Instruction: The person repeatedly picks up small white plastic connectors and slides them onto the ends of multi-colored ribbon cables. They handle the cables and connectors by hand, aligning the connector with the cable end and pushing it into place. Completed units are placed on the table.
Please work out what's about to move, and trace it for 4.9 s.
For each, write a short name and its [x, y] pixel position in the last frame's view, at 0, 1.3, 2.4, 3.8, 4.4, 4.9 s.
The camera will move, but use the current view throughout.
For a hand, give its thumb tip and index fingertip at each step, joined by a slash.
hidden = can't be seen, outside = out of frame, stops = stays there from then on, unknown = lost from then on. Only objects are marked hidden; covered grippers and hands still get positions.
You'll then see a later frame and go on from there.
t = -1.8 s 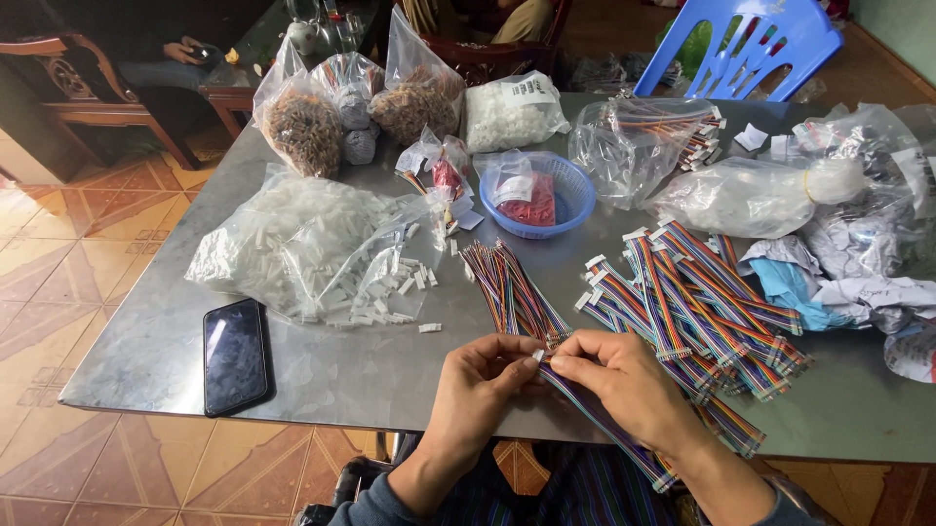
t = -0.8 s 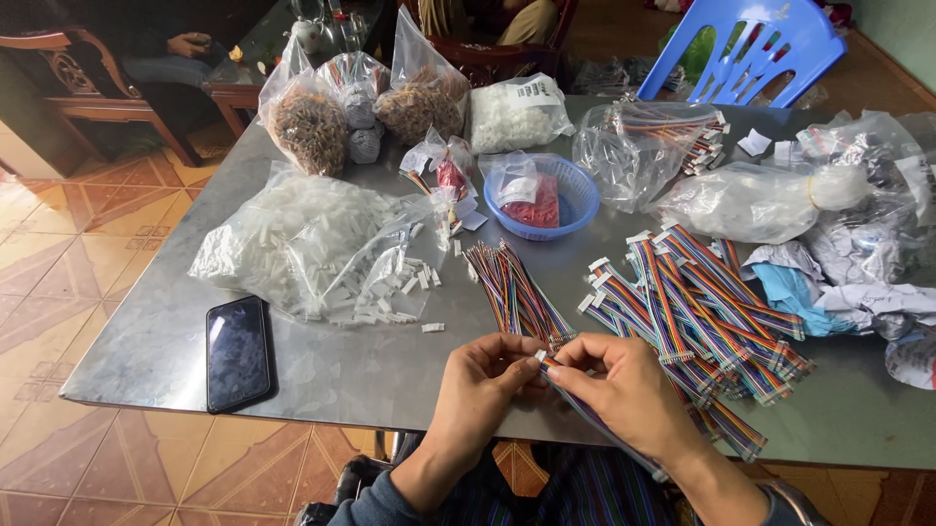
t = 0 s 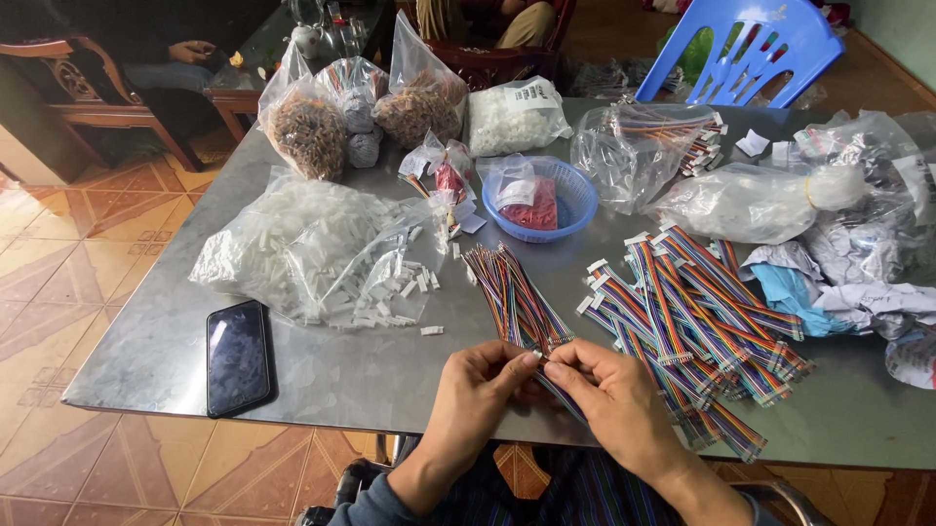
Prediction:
rainbow ribbon cable with white connector: [573, 405] [678, 286] hidden hidden hidden hidden
rainbow ribbon cable: hidden hidden [502, 310] [564, 332] [611, 379] [585, 435]
left hand: [536, 356]/[538, 373] [536, 364]/[520, 315] [514, 360]/[522, 352] [548, 387]/[532, 320] [596, 442]/[592, 367] [549, 370]/[540, 376]
right hand: [548, 367]/[548, 383] [637, 289]/[649, 270] [548, 353]/[541, 344] [539, 374]/[543, 371] [606, 315]/[600, 305] [537, 390]/[535, 392]

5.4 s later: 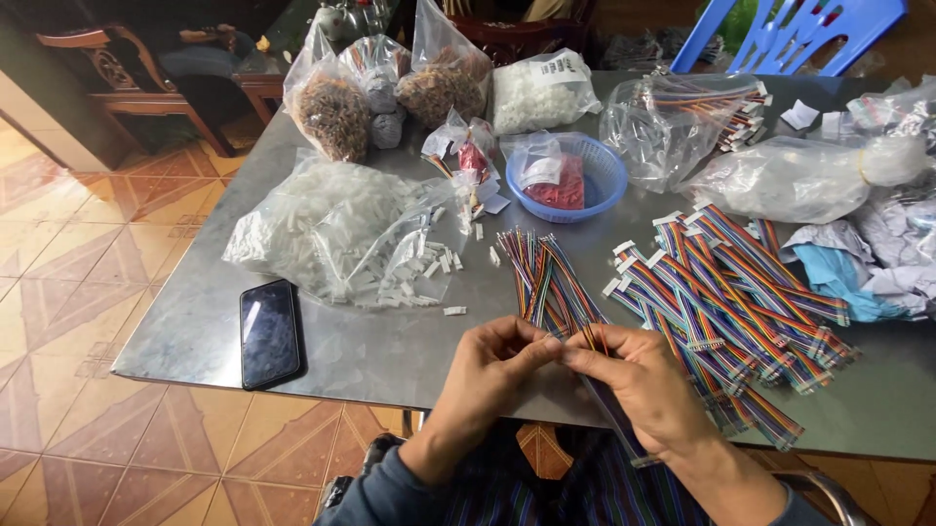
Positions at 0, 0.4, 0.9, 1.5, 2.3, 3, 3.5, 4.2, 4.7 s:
rainbow ribbon cable: [608, 402] [626, 383] [603, 345] [597, 344] [596, 346] [599, 354] [602, 354] [592, 347] [591, 355]
small white plastic connector: [455, 310] [493, 317] [547, 327] [552, 331] [561, 339] [560, 339] [560, 337] stops
left hand: [559, 341]/[552, 352] [463, 313]/[462, 313] [542, 321]/[549, 313] [549, 324]/[556, 319] [554, 340]/[563, 326] [555, 341]/[564, 333] [554, 338]/[561, 331] [549, 325]/[560, 335] [552, 335]/[558, 351]
right hand: [561, 354]/[571, 367] [576, 341]/[581, 353] [571, 345]/[572, 359] [565, 344]/[582, 366] [576, 349]/[588, 372] [568, 351]/[571, 367] stops

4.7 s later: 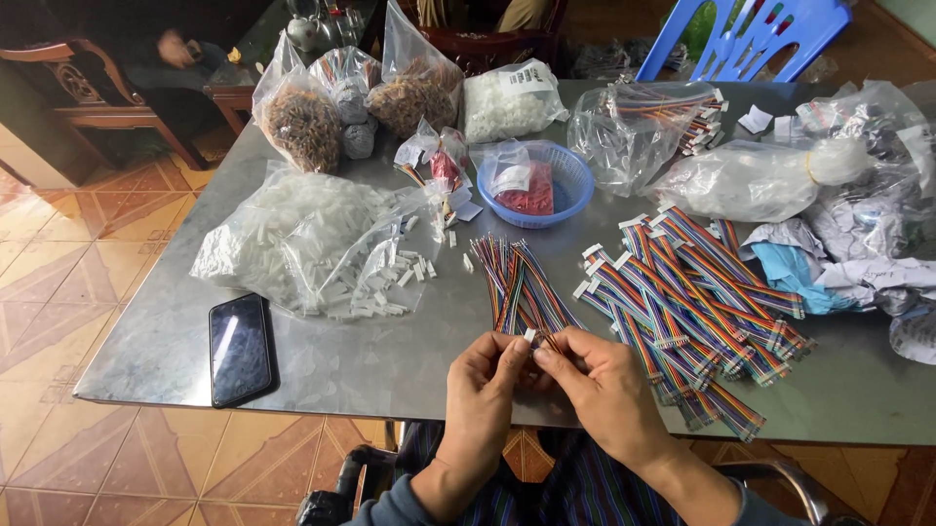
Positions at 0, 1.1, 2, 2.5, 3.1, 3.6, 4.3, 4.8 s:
rainbow ribbon cable: [562, 359] [552, 331] [594, 395] [588, 437] [598, 408] [591, 433] [601, 434] [592, 429]
small white plastic connector: [529, 336] [542, 247] [544, 322] hidden hidden [523, 352] [529, 354] [531, 356]
left hand: [523, 341]/[529, 357] [569, 402]/[564, 409] [598, 422]/[565, 407] [533, 354]/[526, 370] [531, 359]/[539, 357] [515, 345]/[526, 339] [525, 350]/[534, 346] [531, 363]/[533, 350]
right hand: [537, 353]/[535, 371] [558, 381]/[564, 381] [572, 337]/[576, 338] [537, 379]/[553, 392] [555, 351]/[555, 358] [543, 361]/[542, 371] [548, 359]/[547, 373] [550, 360]/[555, 373]

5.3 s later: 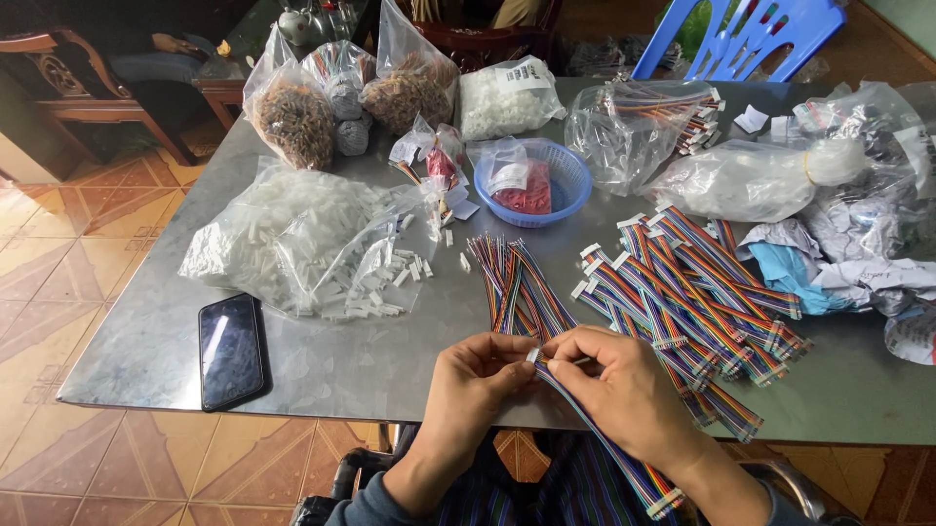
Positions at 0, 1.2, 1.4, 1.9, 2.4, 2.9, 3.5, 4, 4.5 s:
rainbow ribbon cable: [603, 435] [555, 379] [557, 382] [568, 372] [570, 397] [656, 280] hidden hidden hidden
left hand: [532, 364]/[532, 348] [539, 362]/[537, 349] [537, 363]/[538, 352] [527, 340]/[525, 370] [513, 331]/[515, 354] [514, 336]/[513, 329] [524, 348]/[523, 326] [535, 370]/[534, 374] [534, 369]/[528, 383]
right hand: [551, 360]/[552, 379] [543, 360]/[543, 377] [544, 364]/[545, 377] [541, 369]/[545, 375] [538, 373]/[549, 395] [626, 292]/[645, 247] [605, 318]/[591, 314] [544, 368]/[539, 365] [541, 366]/[543, 374]

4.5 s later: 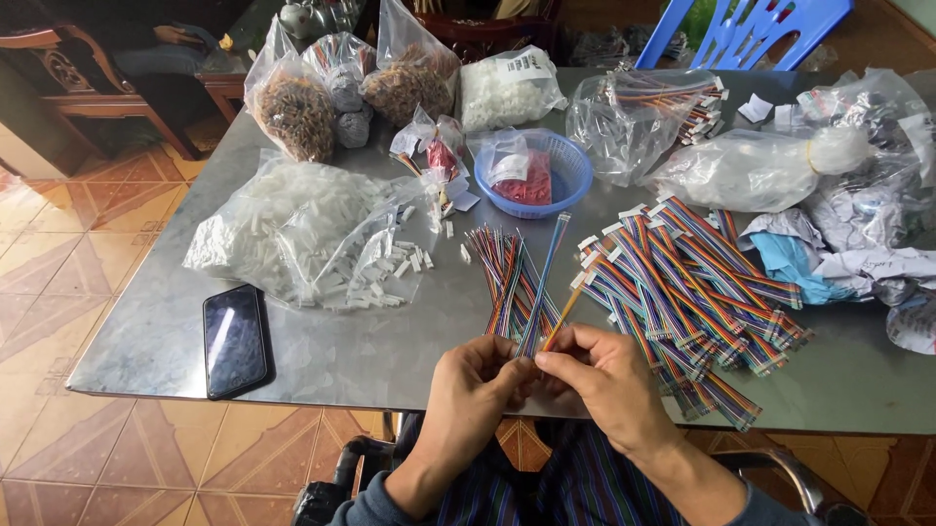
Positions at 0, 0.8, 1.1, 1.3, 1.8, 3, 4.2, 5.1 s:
rainbow ribbon cable: [547, 298] [565, 298] [567, 308] [582, 336] [595, 391] [587, 400] [559, 344] [561, 338]
small white plastic connector: [465, 254] [465, 254] [465, 254] [465, 254] [465, 254] hidden [526, 332] [530, 332]
left hand: [530, 358]/[524, 371] [541, 365]/[538, 379] [548, 381]/[546, 391] [564, 397]/[558, 407] [556, 372]/[553, 364] [468, 247]/[454, 249] [525, 328]/[536, 327] [527, 333]/[536, 330]
right hand: [537, 355]/[539, 362] [533, 358]/[528, 351] [542, 352]/[539, 342] [565, 328]/[565, 318] [568, 339]/[574, 333] [532, 357]/[550, 373] [544, 350]/[543, 361] [542, 345]/[556, 367]

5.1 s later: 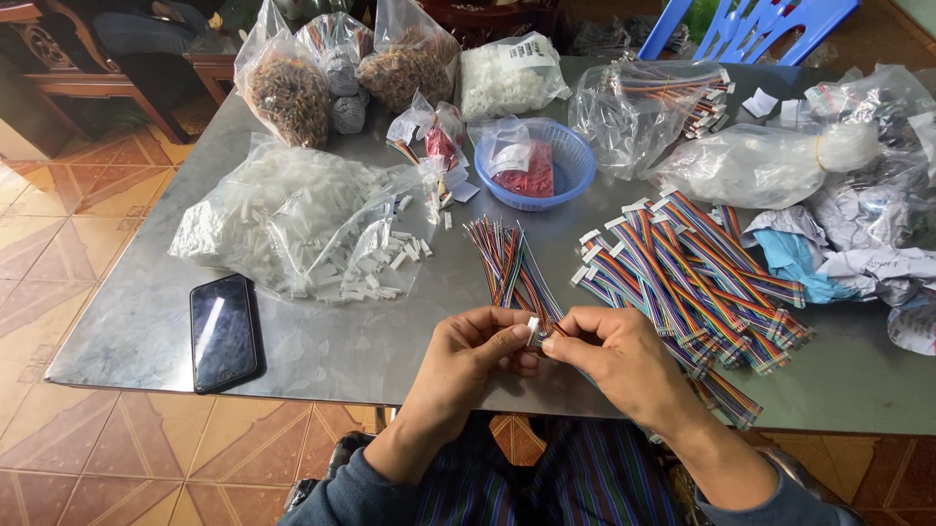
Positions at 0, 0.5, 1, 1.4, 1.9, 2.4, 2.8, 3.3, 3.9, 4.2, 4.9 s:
rainbow ribbon cable: [565, 336] [561, 335] [559, 336] [580, 367] [562, 334] [558, 335] [569, 350] [554, 344] [540, 303] [528, 292] [567, 338]
small white plastic connector: [532, 329] [529, 330] [527, 328] [529, 329] [528, 323] [532, 318] [533, 326] [525, 323] [522, 225] [509, 214] [581, 272]
left hand: [528, 329]/[537, 326] [516, 342]/[533, 326] [521, 335]/[529, 327] [523, 336]/[531, 327] [518, 327]/[530, 324] [531, 323]/[533, 340] [522, 311]/[522, 361] [519, 319]/[517, 346] [563, 366]/[556, 372] [551, 352]/[537, 368] [585, 410]/[567, 416]
right hand: [543, 341]/[558, 365] [539, 341]/[543, 355] [539, 338]/[539, 351] [539, 341]/[543, 358] [539, 338]/[542, 352] [537, 336]/[533, 347] [539, 338]/[542, 355] [529, 342]/[533, 362] [563, 276]/[539, 282] [534, 352]/[536, 349] [567, 281]/[556, 275]

